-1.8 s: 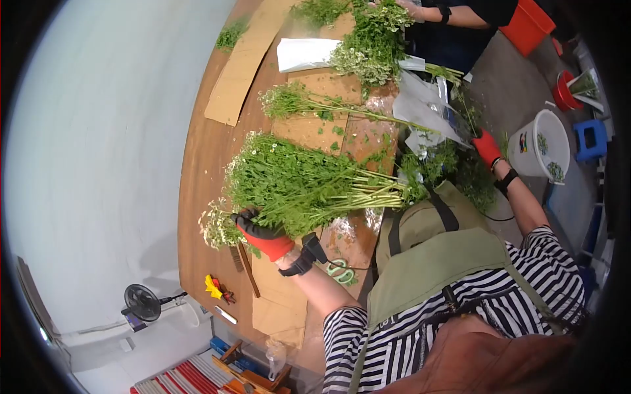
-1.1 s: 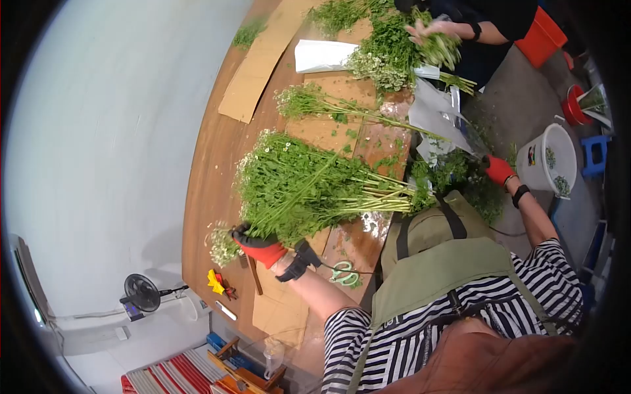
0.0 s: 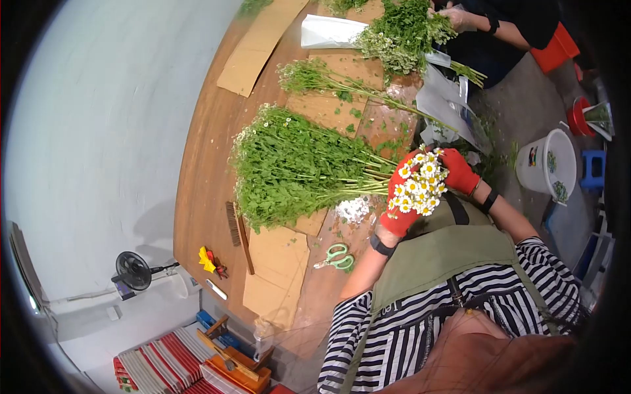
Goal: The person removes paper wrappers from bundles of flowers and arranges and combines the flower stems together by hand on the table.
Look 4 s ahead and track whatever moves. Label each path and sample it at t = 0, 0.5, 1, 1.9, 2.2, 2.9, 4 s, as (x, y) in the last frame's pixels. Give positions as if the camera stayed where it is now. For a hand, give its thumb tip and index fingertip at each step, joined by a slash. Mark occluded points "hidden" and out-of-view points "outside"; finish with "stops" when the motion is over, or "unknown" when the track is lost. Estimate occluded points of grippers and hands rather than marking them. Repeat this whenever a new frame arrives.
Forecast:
leafy white daisy stem: (422, 177) (420, 183) (371, 156) (339, 81) hidden hidden hidden
leafy white daisy stem: hidden hidden hidden (331, 141) (330, 132) (351, 101) (331, 157)
left hand: (431, 191)/(427, 162) (425, 180)/(427, 156) (270, 189)/(254, 179) (335, 199)/(334, 192) (339, 174)/(343, 165) (290, 138)/(290, 115) (303, 161)/(287, 141)
right hand: (441, 175)/(431, 154) (447, 167)/(433, 146) (461, 162)/(460, 149) (383, 146)/(382, 134) (391, 145)/(389, 131) (454, 167)/(451, 154) (472, 157)/(476, 141)

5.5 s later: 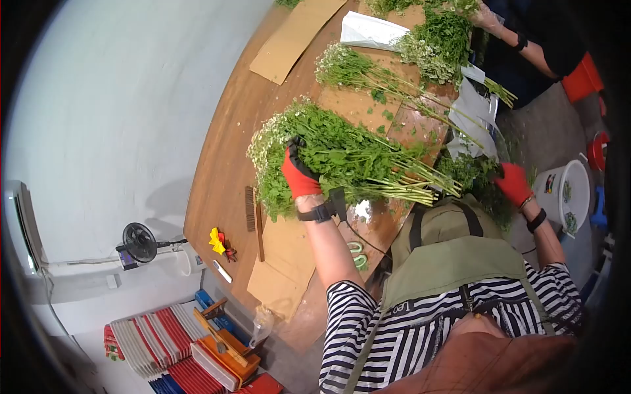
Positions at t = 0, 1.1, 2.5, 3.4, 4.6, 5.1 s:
leafy white daisy stem: (345, 153) (397, 152) (392, 147) (404, 144) (410, 159) (418, 112)
left hand: (293, 144)/(300, 137) (371, 129)/(377, 120) (369, 143)/(363, 126) (382, 151)/(383, 117) (395, 156)/(385, 124) (352, 143)/(342, 130)
right hand: (498, 181)/(498, 164) (413, 176)/(412, 143) (461, 189)/(456, 168) (437, 186)/(423, 159) (455, 154)/(449, 128) (471, 171)/(464, 156)

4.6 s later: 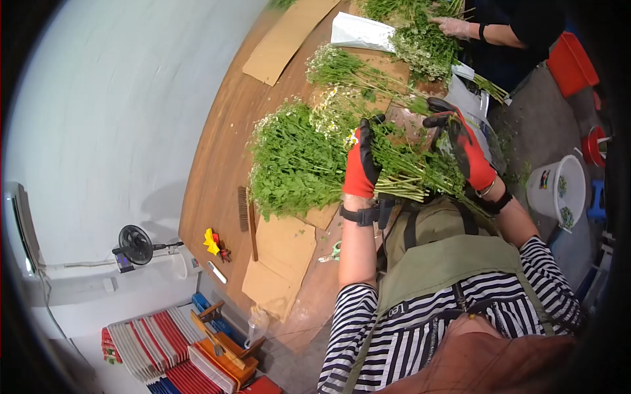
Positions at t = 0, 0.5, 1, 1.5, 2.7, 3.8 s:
leafy white daisy stem: (396, 153) (405, 107) (405, 137) (390, 148) (385, 155) (361, 153)
left hand: (382, 151)/(371, 118) (340, 139)/(330, 127) (389, 145)/(376, 107) (363, 130)/(363, 116) (346, 130)/(355, 123) (319, 137)/(327, 126)
right hand: (440, 145)/(434, 120) (460, 165)/(453, 150) (437, 165)/(432, 126) (440, 181)/(433, 156) (440, 170)/(435, 135) (447, 179)/(439, 160)

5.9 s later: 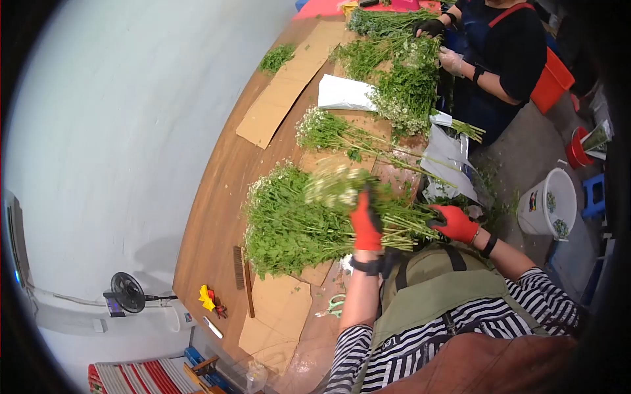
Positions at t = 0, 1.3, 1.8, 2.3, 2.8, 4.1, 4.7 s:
leafy white daisy stem: (385, 204) (418, 220) (387, 211) (357, 140) (349, 140) hidden hidden
leafy white daisy stem: hidden hidden hidden hidden (335, 190) (377, 203) (355, 211)
left hand: (366, 201)/(367, 186) (420, 241)/(421, 227) (334, 223)/(329, 212) (335, 253)/(324, 245) (352, 244)/(351, 237) (337, 181)/(341, 167) (321, 185)/(335, 192)
right hand: (435, 228)/(432, 207) (443, 229)/(441, 211) (459, 226)/(457, 210) (398, 175)/(392, 160) (376, 202)/(374, 188) (461, 239)/(451, 223) (424, 237)/(414, 222)

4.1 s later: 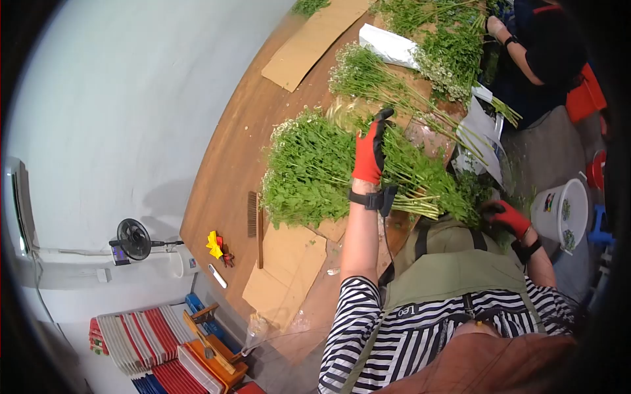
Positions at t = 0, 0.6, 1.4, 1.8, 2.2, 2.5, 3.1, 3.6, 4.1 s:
leafy white daisy stem: (414, 163) (398, 165) (386, 163) (416, 170) (406, 172) (427, 171) (425, 177) (456, 197) (379, 183)
left hand: (382, 130)/(387, 115) (367, 131)/(380, 141) (344, 133)/(354, 135) (386, 144)/(397, 148) (371, 152)/(381, 152) (414, 170)/(408, 146) (409, 178)/(404, 158) (466, 198)/(464, 173) (320, 169)/(315, 162)
right hand: (492, 218)/(484, 199) (461, 207)/(454, 189) (468, 206)/(469, 178) (441, 191)/(440, 169) (472, 212)/(470, 193) (458, 200)/(455, 170) (465, 184)/(464, 166) (465, 201)/(460, 183) (488, 198)/(486, 183)

